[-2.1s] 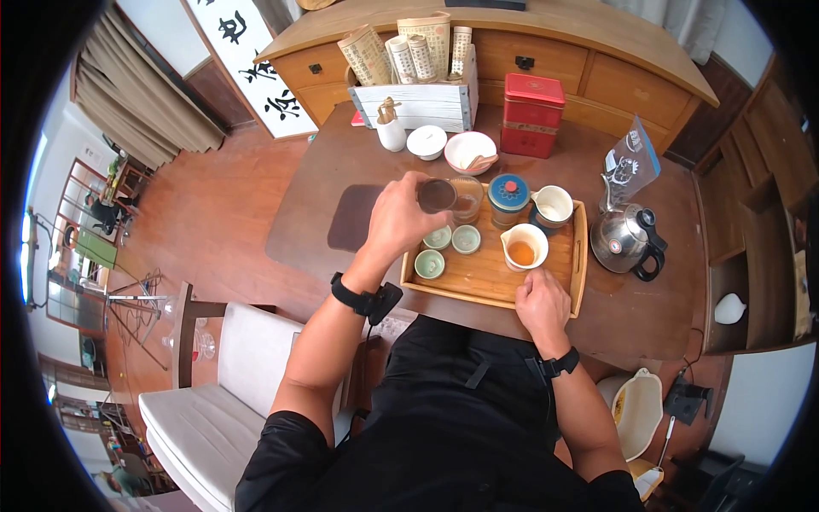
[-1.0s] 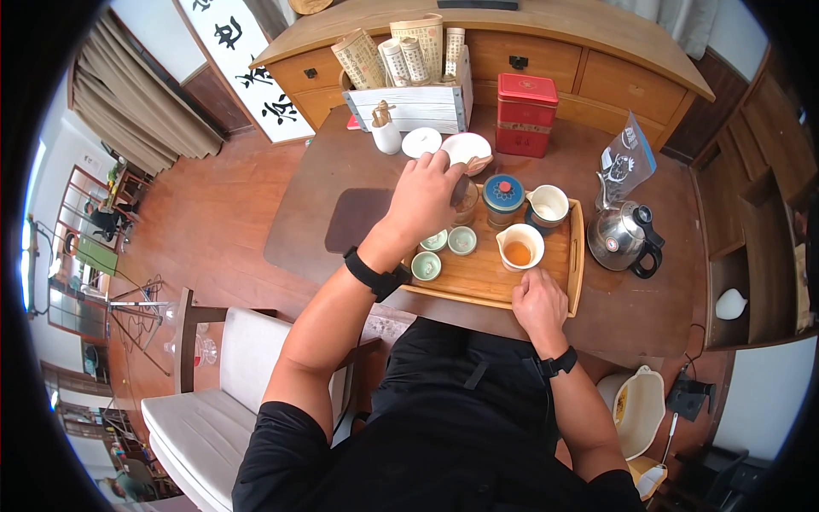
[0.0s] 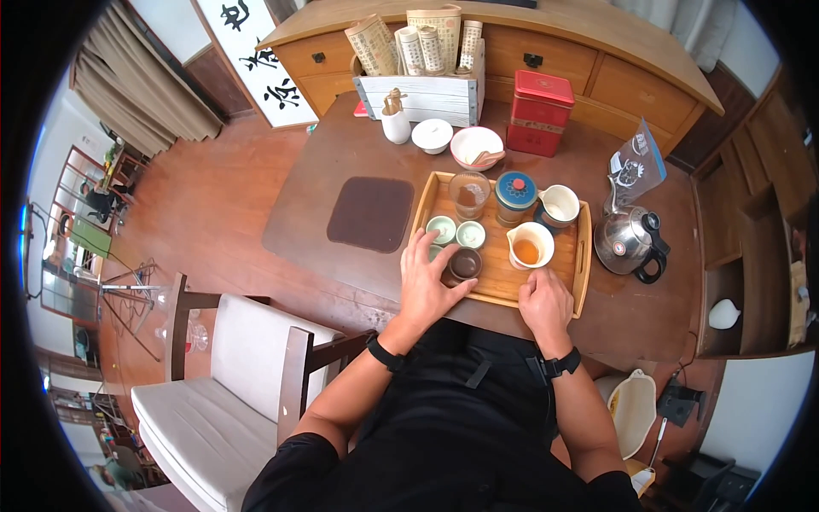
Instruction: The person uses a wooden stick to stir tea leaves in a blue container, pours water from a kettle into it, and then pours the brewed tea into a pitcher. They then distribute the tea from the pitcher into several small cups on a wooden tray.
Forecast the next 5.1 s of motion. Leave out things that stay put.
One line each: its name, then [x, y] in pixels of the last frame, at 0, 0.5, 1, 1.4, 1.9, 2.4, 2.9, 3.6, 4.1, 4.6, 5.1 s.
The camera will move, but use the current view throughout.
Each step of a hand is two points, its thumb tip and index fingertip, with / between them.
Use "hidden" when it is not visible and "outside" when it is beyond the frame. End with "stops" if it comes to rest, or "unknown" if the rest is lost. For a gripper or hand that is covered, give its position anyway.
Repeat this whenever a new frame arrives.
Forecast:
left hand: [469, 282]/[457, 247] [467, 281]/[451, 246] [434, 276]/[427, 236] [436, 275]/[426, 237] [436, 266]/[427, 230] [482, 242]/[458, 222] [480, 243]/[460, 221] [421, 231]/[434, 211] [420, 250]/[425, 222] [411, 233]/[410, 226] [396, 247]/[391, 265]

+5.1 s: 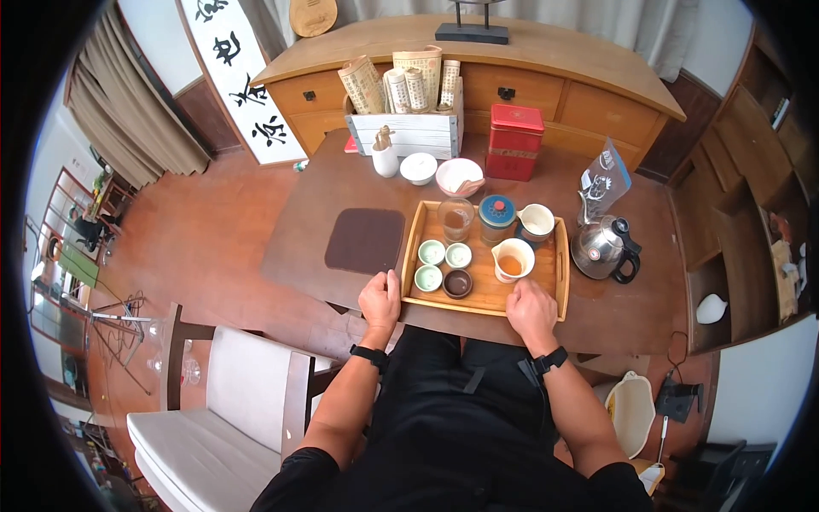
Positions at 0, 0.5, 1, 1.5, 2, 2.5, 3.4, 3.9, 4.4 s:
white spouted tea pitcher: [513, 260] [513, 260] [513, 260] [513, 258] [494, 258] [459, 272] [447, 273] stops
right hand: [516, 291]/[520, 293] [515, 292]/[519, 293] [518, 288]/[526, 279] [502, 275]/[523, 246] [486, 280]/[508, 239] [457, 293]/[468, 247] [449, 292]/[453, 248] [450, 291]/[451, 248] [447, 286]/[450, 243]

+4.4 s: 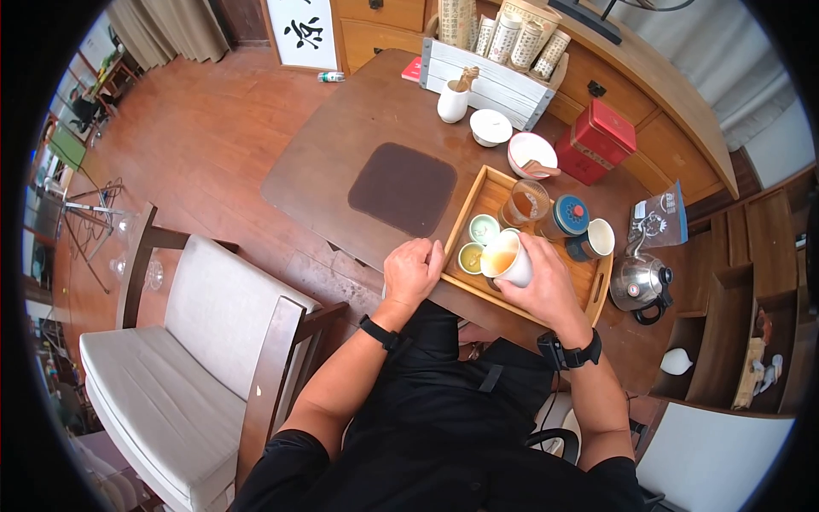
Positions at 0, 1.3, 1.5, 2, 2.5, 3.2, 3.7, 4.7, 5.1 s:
white spouted tea pitcher: [507, 259] [510, 242] [510, 241] [537, 255] [537, 254] [536, 252] [537, 255] [524, 275] [549, 268]
right hand: [502, 280]/[521, 233] [502, 260]/[527, 220] [502, 259]/[527, 219] [527, 274]/[557, 238] [528, 271]/[553, 235] [526, 268]/[549, 234] [526, 273]/[550, 239] [517, 297]/[535, 256] [541, 290]/[563, 254]

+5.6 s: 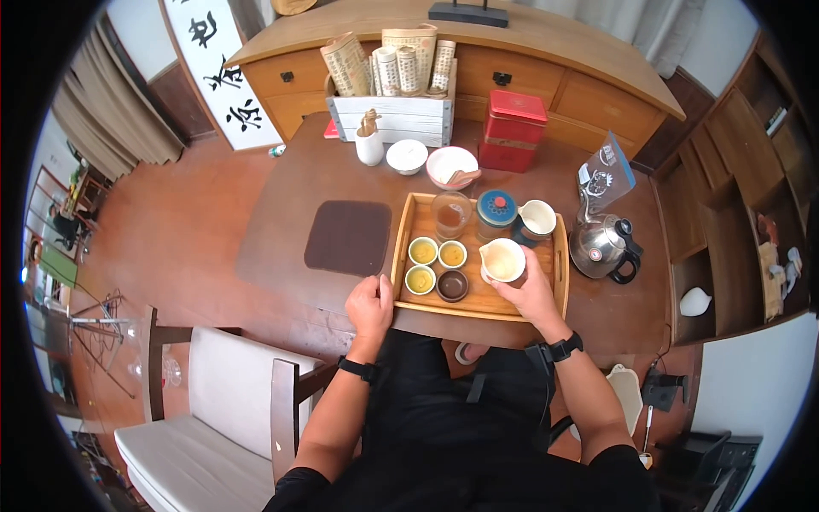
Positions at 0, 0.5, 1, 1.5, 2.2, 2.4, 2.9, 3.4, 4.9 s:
clear glass cup: [450, 214] [450, 214] [448, 212] [438, 207] [560, 217] [589, 230] [612, 245] [612, 251] [445, 198]
steel gooseneck kettle: [603, 247] [603, 247] [601, 249] [598, 270] [601, 271] [602, 271] [605, 272] [603, 273] [595, 270]
left hand: [384, 276]/[379, 293] [385, 250]/[380, 268] [461, 233]/[438, 186] [454, 225]/[432, 186] [569, 251]/[561, 187] [593, 260]/[592, 203] [608, 266]/[617, 223] [604, 265]/[622, 230] [461, 215]/[440, 172]
right hand: [492, 281]/[512, 245] [638, 261]/[644, 257] [640, 250]/[622, 259] [632, 282]/[618, 287] [634, 282]/[622, 277] [635, 280]/[622, 278] [635, 279]/[624, 278] [633, 278]/[623, 280] [630, 285]/[619, 284]

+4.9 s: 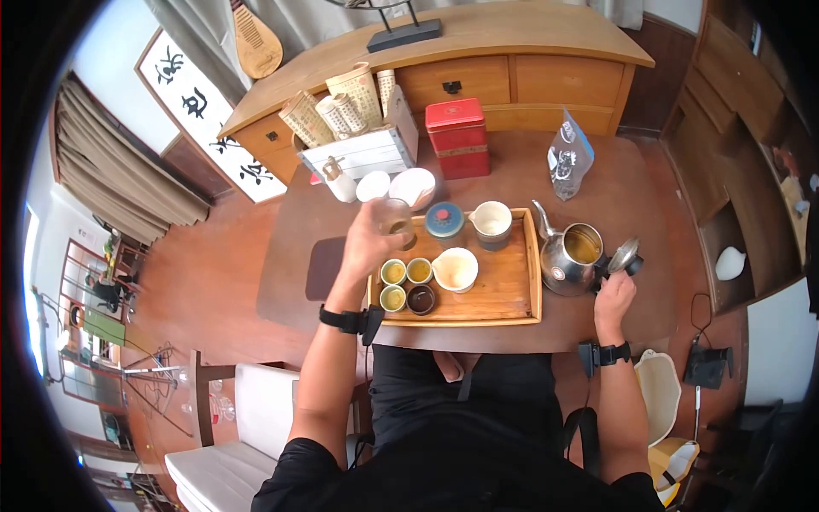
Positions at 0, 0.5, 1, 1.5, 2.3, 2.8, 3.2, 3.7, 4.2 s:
clear glass cup: [393, 223] [411, 232] stops
steel gooseneck kettle: [573, 260] [565, 260] [564, 260] [566, 260] [555, 259] [557, 240] [560, 236] [561, 235] [519, 235]
left hand: [407, 235]/[385, 200] [420, 246]/[400, 212] [418, 247]/[397, 212] [409, 250]/[385, 210] [354, 295]/[353, 290] [359, 295]/[360, 292] [360, 295]/[361, 293] stops
right hand: [617, 268]/[608, 269] [622, 268]/[612, 278] [621, 268]/[612, 277] [622, 269]/[611, 279] [630, 249]/[603, 275] [630, 224]/[604, 248] [628, 221]/[608, 244] [627, 223]/[610, 241] [615, 216]/[618, 211]

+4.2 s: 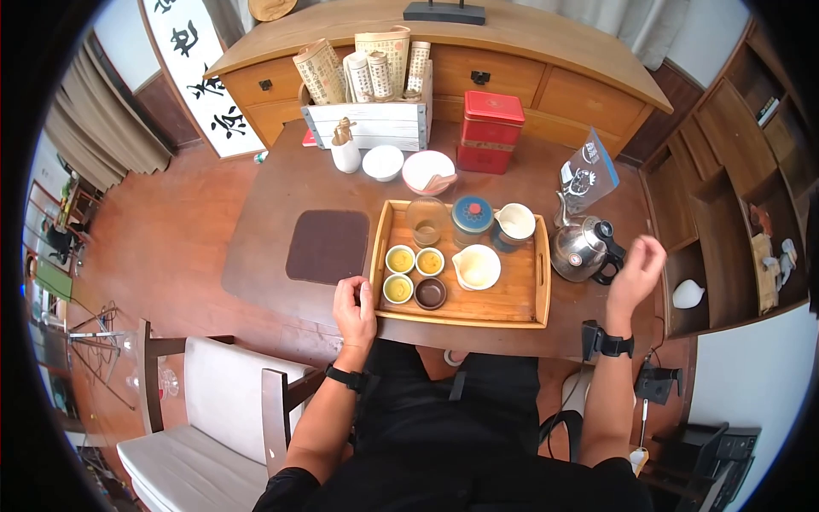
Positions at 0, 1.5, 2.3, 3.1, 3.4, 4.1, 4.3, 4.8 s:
blue lid with red knob: [472, 212] [470, 213] [478, 203] [519, 217] [520, 218] [508, 203] [476, 209] [470, 215]
blue tea infuser cup: hidden hidden [462, 219] [506, 226] [506, 227] [514, 223] stops
right hand: [635, 242]/[637, 238] [472, 217]/[478, 210] [474, 224]/[482, 181] [510, 237]/[525, 201] [511, 238]/[525, 201] [508, 206]/[515, 200] [481, 210]/[488, 202] [472, 217]/[477, 208]

